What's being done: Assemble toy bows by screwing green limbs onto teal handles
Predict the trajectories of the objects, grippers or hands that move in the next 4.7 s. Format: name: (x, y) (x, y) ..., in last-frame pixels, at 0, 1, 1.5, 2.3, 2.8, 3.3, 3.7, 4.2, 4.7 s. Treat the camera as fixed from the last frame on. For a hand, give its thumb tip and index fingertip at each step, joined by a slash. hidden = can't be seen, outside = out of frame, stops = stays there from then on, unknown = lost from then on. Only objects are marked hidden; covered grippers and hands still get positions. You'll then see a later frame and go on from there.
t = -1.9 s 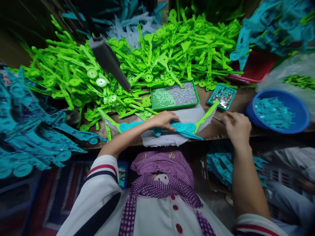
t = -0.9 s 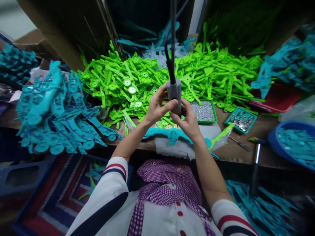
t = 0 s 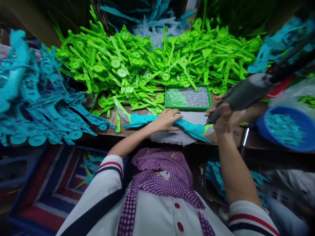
teal and green toy bow: (166, 123) (169, 124) (168, 125) (169, 124) (167, 117) stops
grey hanging electric screwdriver: (241, 96) (240, 113) (244, 109) (246, 95) (254, 85) (250, 83) (219, 69) (217, 79) (143, 44)
left hand: (180, 128)/(185, 117) (180, 127)/(182, 120) (180, 129)/(183, 119) (179, 127)/(182, 120) (174, 121)/(186, 117) (181, 121)/(190, 119) (194, 117)/(193, 105) (199, 107)/(200, 99) (191, 119)/(189, 120)
right hand: (224, 104)/(215, 102) (230, 122)/(214, 114) (235, 119)/(218, 112) (233, 110)/(216, 101) (244, 105)/(222, 98) (241, 100)/(217, 95) (204, 81)/(202, 79) (199, 93)/(201, 87) (269, 108)/(261, 103)

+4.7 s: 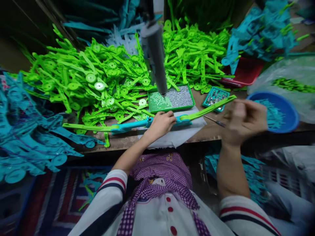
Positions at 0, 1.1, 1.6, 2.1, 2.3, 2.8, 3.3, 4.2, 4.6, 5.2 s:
left hand: (175, 121)/(175, 122) (174, 121)/(174, 122) (174, 121)/(174, 123) (174, 122)/(174, 124) (175, 123)/(176, 123) (173, 125)/(176, 125) (179, 126)/(181, 120) (180, 122)/(188, 120) (180, 123)/(189, 120) (180, 123)/(186, 121)
right hand: (240, 101)/(233, 97) (191, 119)/(187, 119) (188, 117)/(186, 118) unknown

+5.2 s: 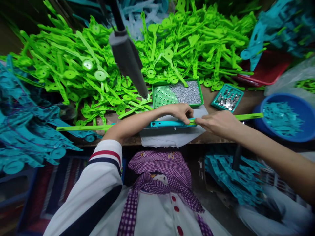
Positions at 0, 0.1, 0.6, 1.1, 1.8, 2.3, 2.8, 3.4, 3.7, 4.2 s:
right hand: (201, 123)/(200, 125) (201, 123)/(199, 124) (199, 122)/(196, 122) (202, 123)/(201, 125) (202, 122)/(199, 123) (201, 121)/(200, 123) (197, 122)/(198, 127) (203, 120)/(201, 124) (197, 122)/(197, 128) (221, 122)/(217, 121)

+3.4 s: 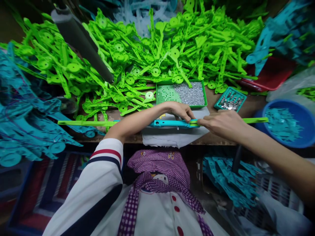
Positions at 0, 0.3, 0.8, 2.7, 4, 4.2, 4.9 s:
grey hanging electric screwdriver: (82, 44) (82, 44) (82, 44) (82, 44) (82, 44) (132, 58) (168, 76)
small thin metal hand screwdriver: hidden hidden (242, 131) (223, 116) (215, 126) stops
left hand: (188, 124)/(197, 124) (188, 124)/(197, 125) (188, 123)/(196, 123) (197, 128)/(189, 131) (146, 109)/(137, 98) (137, 84)/(114, 71) (162, 102)/(172, 91)
right hand: (207, 121)/(204, 125) (201, 123)/(200, 129) (226, 124)/(221, 123) (223, 118)/(218, 121) (191, 123)/(190, 118) (166, 115)/(166, 105) (161, 102)/(181, 67)

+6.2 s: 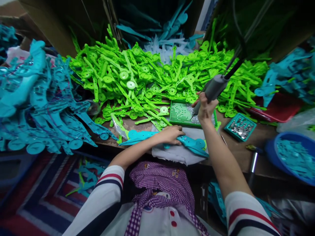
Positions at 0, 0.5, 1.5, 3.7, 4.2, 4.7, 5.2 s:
grey hanging electric screwdriver: (211, 93) (216, 93) (223, 95) (213, 118) (208, 113) (136, 67) (136, 67)
right hand: (201, 92)/(197, 96) (208, 94)/(199, 97) (219, 95)/(206, 96) (199, 121)/(196, 122) (191, 120)/(192, 119) (234, 142)/(239, 142) (272, 159)/(260, 158)

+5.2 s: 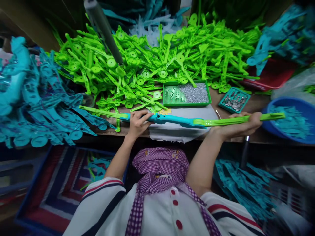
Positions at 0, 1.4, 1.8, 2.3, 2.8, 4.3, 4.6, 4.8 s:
teal and green toy bow: (160, 119) (165, 117) (170, 117) (169, 114) (169, 119) (168, 118) (170, 118) (170, 115)
left hand: (153, 120)/(153, 113) (204, 131)/(200, 122) (159, 137)/(158, 134) (123, 108)/(120, 109) (123, 113)/(119, 114) (173, 125)/(168, 118) (174, 121)/(172, 116) (173, 119)/(169, 114)
right hand: (261, 119)/(250, 121) (272, 122)/(251, 125) (257, 120)/(243, 120) unknown

